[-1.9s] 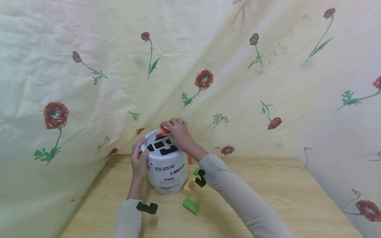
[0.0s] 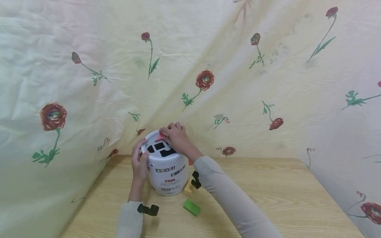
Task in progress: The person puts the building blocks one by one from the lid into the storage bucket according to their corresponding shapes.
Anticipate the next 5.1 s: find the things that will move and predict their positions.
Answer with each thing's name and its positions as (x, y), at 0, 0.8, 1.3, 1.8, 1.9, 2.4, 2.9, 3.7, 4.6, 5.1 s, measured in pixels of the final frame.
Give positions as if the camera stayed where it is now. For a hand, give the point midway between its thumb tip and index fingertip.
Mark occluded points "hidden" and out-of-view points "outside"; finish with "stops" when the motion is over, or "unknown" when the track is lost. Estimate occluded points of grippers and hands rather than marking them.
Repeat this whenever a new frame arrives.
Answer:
right hand: (167, 135) (168, 133) (174, 134) (203, 140) (206, 144) (212, 164) (212, 174) stops

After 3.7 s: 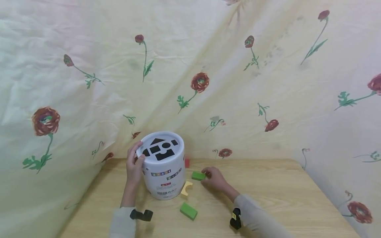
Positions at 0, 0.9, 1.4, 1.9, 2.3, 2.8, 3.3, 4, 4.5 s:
green rectangular block: (199, 176) (198, 176) (198, 176) (199, 177) (199, 177) (198, 177) (198, 175) (197, 162) (195, 146)
right hand: (208, 178) (208, 178) (208, 179) (208, 180) (209, 179) (209, 177) (208, 173) (207, 161) (205, 144)

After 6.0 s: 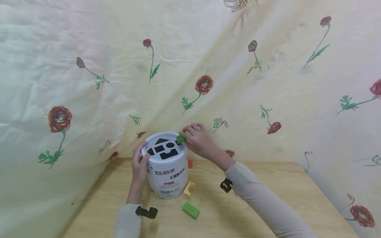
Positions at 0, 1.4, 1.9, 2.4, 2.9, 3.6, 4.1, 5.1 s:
right hand: (188, 138) (185, 139) (184, 140) (184, 139) (191, 138) (198, 156) (196, 162) (195, 164)

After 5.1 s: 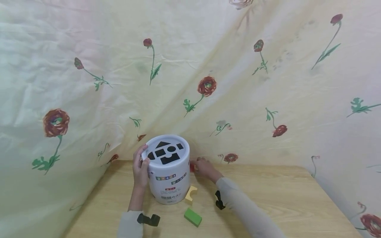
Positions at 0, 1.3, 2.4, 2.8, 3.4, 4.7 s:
red triangular block: (192, 167) (196, 178) (200, 168) (202, 150) (183, 134) (164, 142)
right hand: (197, 168) (204, 176) (207, 167) (210, 149) (190, 133) (170, 141)

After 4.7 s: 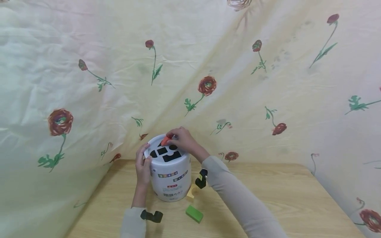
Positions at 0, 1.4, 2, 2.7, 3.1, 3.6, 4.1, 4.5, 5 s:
right hand: (172, 139) (171, 141) (172, 142) (172, 140) (174, 140) (183, 147) (200, 159) (203, 178) (202, 188)

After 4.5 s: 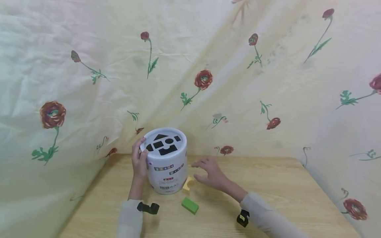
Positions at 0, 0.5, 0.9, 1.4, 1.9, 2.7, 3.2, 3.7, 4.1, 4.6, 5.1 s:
yellow arch block: (188, 184) (188, 184) (186, 185) (187, 190) (192, 193) (194, 194) (195, 187) (192, 170) (183, 156) (174, 148) (170, 147)
right hand: (199, 172) (198, 181) (195, 183) (199, 192) (201, 195) (200, 196) (199, 188) (195, 171) (186, 158) (178, 149) (173, 147)

